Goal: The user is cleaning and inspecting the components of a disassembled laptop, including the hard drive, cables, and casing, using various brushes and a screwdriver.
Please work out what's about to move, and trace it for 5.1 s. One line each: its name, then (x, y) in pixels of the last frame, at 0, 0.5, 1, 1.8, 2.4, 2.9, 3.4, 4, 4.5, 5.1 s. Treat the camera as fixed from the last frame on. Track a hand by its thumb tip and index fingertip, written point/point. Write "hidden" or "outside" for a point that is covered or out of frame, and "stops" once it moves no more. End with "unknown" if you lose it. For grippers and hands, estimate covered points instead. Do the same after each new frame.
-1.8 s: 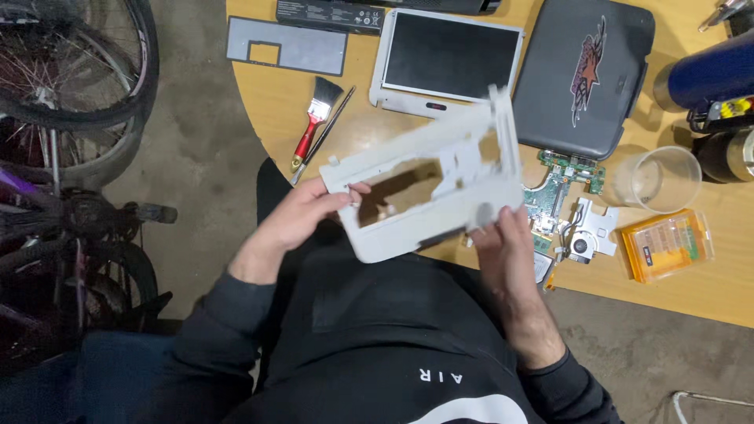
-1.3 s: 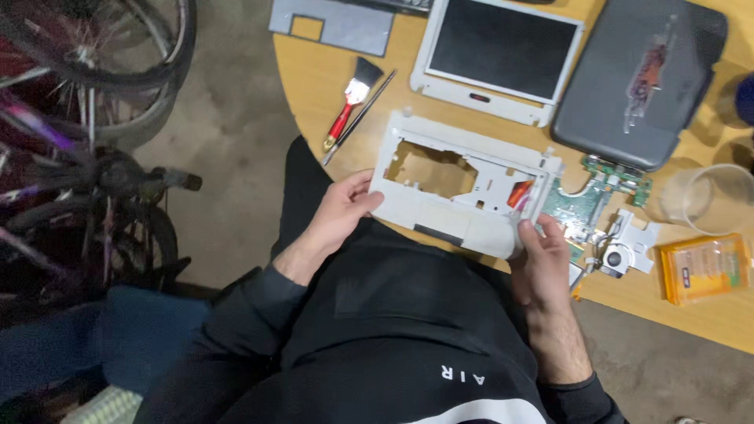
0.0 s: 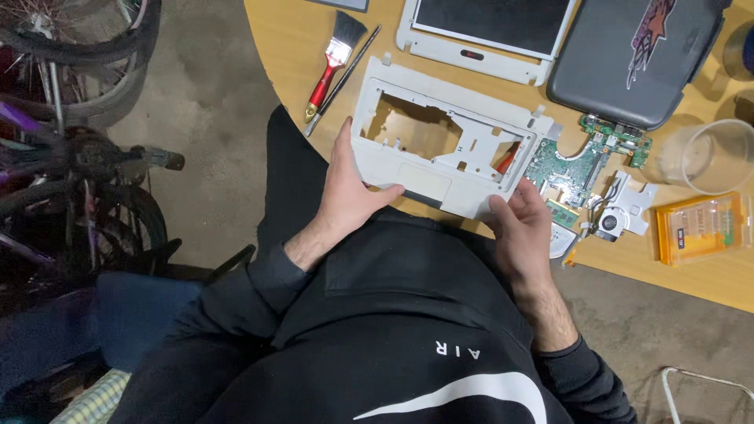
white laptop palm-rest casing: (448, 141) (471, 138) (460, 135) (502, 121) (450, 123) (447, 123) (455, 134) (463, 147) (479, 131) (473, 164)
left hand: (399, 188)/(349, 116) (412, 198)/(371, 126) (374, 168)/(372, 153) (439, 215)/(442, 202) (359, 159)/(357, 141) (358, 161)/(357, 143) (369, 170)/(365, 147) (372, 165)/(380, 165) (418, 181)/(423, 183) (396, 173)/(412, 157)
right hand: (489, 197)/(505, 168) (463, 201)/(569, 153) (507, 193)/(549, 155) (519, 197)/(517, 167) (496, 194)/(500, 169) (497, 199)/(505, 161) (517, 186)/(507, 170) (529, 192)/(533, 167) (536, 207)/(556, 190) (530, 232)/(536, 218)

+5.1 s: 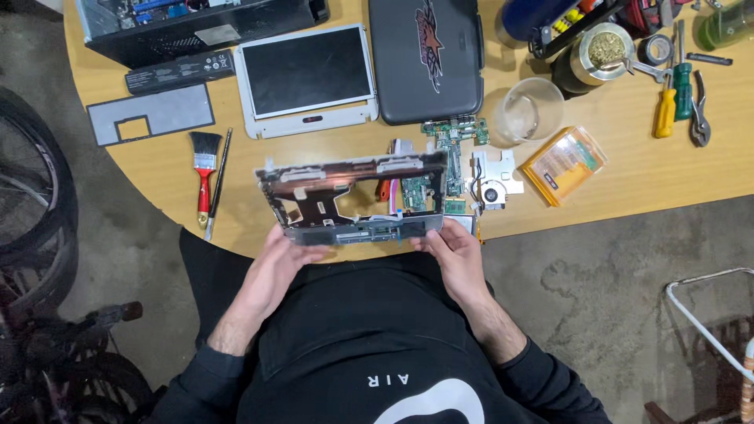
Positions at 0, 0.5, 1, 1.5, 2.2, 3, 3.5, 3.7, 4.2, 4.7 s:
white laptop palm-rest casing: (356, 200) (353, 267) (355, 272) (339, 207) (305, 200) (305, 190) stops
red and orange screwdriver: (384, 188) (384, 188) (384, 188) (384, 188) (384, 188) (384, 188) (384, 188) (388, 169) (386, 183) (399, 240)
left hand: (287, 239)/(301, 219) (270, 234)/(281, 190) (238, 224)/(287, 197) (249, 229)/(283, 220) (241, 265)/(235, 231) (246, 243)/(242, 232) (248, 240)/(247, 255) (255, 247)/(245, 258) (268, 259)/(256, 254) (289, 271)/(286, 249)
right hand: (429, 234)/(428, 220) (419, 240)/(424, 238) (416, 243)/(422, 234) (402, 239)/(403, 221) (363, 238)/(364, 213) (372, 239)/(374, 224) (381, 213)/(372, 200) (369, 203)/(378, 196) (389, 205)/(396, 181) (411, 250)/(399, 241)

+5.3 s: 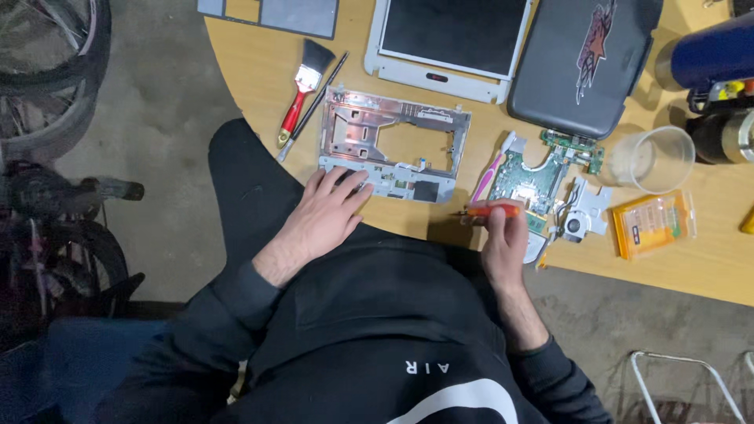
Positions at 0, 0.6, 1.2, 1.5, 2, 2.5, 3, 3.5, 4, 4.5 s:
red and orange screwdriver: (489, 211) (481, 190) (465, 188) (457, 180) (454, 180) (451, 180) (451, 180) (450, 176) (456, 180) (465, 186)
left hand: (359, 217)/(371, 188) (364, 199)/(367, 186) (365, 196)/(366, 188) (420, 199)/(426, 194) stops
right hand: (500, 207)/(490, 202) (468, 189)/(489, 183) (457, 194)/(465, 188) (452, 185)/(462, 181) (451, 183)/(461, 182) (445, 181)/(461, 178) (456, 192)/(448, 172) (450, 184)/(451, 175) (446, 186)/(460, 170) (465, 188)/(464, 180)

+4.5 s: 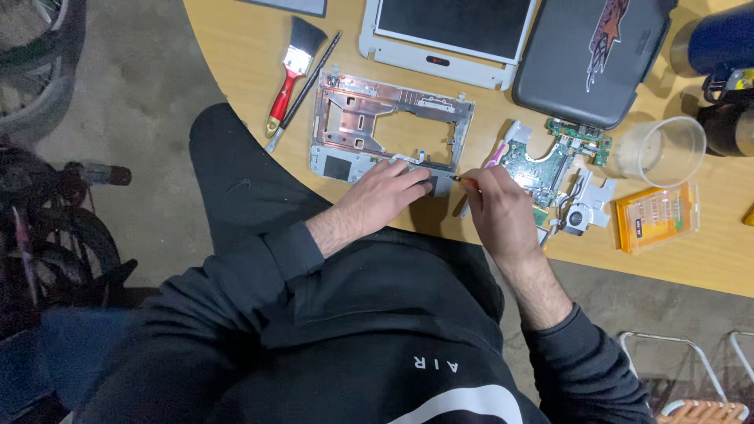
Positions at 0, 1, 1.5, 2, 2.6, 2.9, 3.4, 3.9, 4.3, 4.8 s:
white laptop palm-rest casing: (390, 132) (385, 153) stops
red and orange screwdriver: (467, 183) (481, 196) (471, 196) (471, 193) (479, 199) (478, 206) (435, 209) (423, 208) hidden hidden
left hand: (417, 194)/(421, 192) (400, 209)/(409, 169) (439, 186)/(441, 173) (443, 171)/(444, 171) (475, 107)/(472, 110) (464, 105)/(464, 110) (385, 213)/(389, 200) stops
right hand: (466, 185)/(466, 176) (476, 195)/(481, 190) (467, 195)/(470, 189) (468, 194)/(472, 189) (470, 194)/(472, 187) (468, 201)/(472, 197) (431, 211)/(435, 204) (422, 211)/(423, 202) (415, 195)/(415, 191) (414, 198)/(407, 190)

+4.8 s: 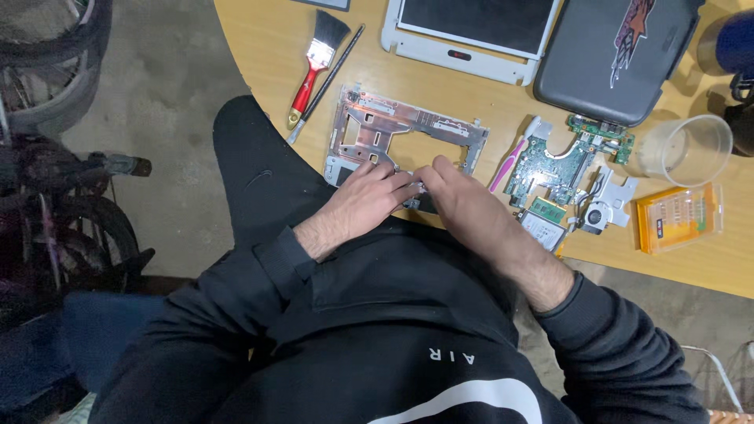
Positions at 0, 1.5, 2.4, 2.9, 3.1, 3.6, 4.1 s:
red and orange screwdriver: hidden hidden (425, 184) (456, 192) (461, 200) (457, 200) (474, 204)
left hand: (402, 207)/(412, 193) (403, 206)/(411, 192) (403, 206)/(411, 193) (406, 203)/(410, 188) (412, 194)/(414, 183) (415, 193)/(418, 191) (448, 134)/(441, 138)
right hand: (433, 192)/(426, 185) (431, 193)/(426, 176) (438, 192)/(429, 180) (452, 198)/(453, 181) (454, 206)/(459, 190) (449, 206)/(458, 195) (463, 206)/(471, 198)

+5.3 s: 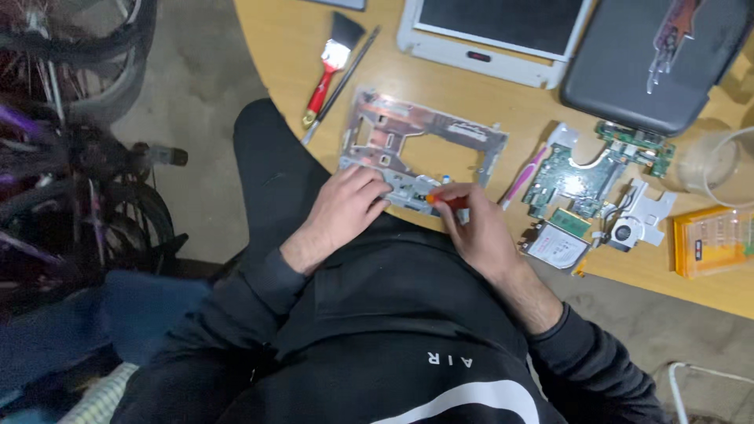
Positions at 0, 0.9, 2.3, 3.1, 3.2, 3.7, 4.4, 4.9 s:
red and orange screwdriver: (445, 201) (464, 190) hidden hidden hidden hidden hidden (388, 179)
left hand: (388, 201)/(385, 192) (354, 191)/(353, 171) (364, 188)/(362, 190) (360, 183)/(358, 192) (359, 183)/(359, 191) (358, 185)/(360, 190) (359, 186)/(363, 188) (360, 188)/(362, 184)
right hand: (431, 200)/(442, 194) (445, 192)/(461, 179) (378, 185)/(374, 173) (363, 174)/(362, 173) (360, 173)/(357, 164) (362, 179)/(363, 169) (375, 174)/(386, 170) (386, 182)/(382, 171)

